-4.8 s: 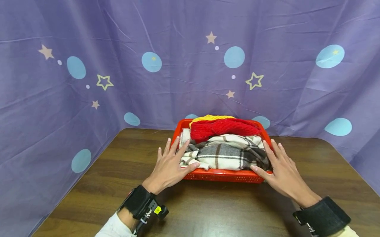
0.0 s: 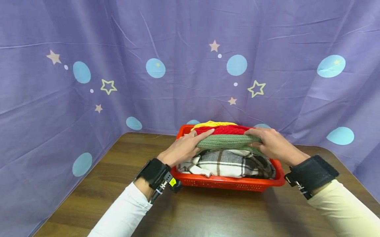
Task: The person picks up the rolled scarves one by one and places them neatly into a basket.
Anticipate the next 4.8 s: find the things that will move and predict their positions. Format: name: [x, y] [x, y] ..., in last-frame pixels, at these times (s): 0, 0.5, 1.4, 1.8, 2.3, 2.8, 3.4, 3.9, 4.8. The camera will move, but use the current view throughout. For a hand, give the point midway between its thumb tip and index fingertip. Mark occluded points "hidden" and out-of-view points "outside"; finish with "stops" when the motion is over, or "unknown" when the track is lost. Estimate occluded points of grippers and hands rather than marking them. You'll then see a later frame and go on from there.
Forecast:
left hand: [203, 139] [202, 145] [204, 152] [191, 149] [191, 149] [190, 154] stops
right hand: [242, 140] [242, 146] [240, 151] [251, 149] [257, 153] stops

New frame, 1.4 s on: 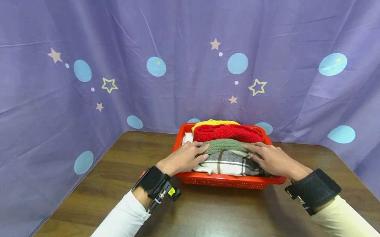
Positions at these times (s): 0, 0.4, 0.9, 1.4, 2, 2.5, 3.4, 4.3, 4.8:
left hand: [204, 151] [192, 147] [191, 148] stops
right hand: [240, 150] [252, 148] [258, 152] [257, 152] [256, 153] [256, 153] [255, 153] [254, 159] [263, 154]

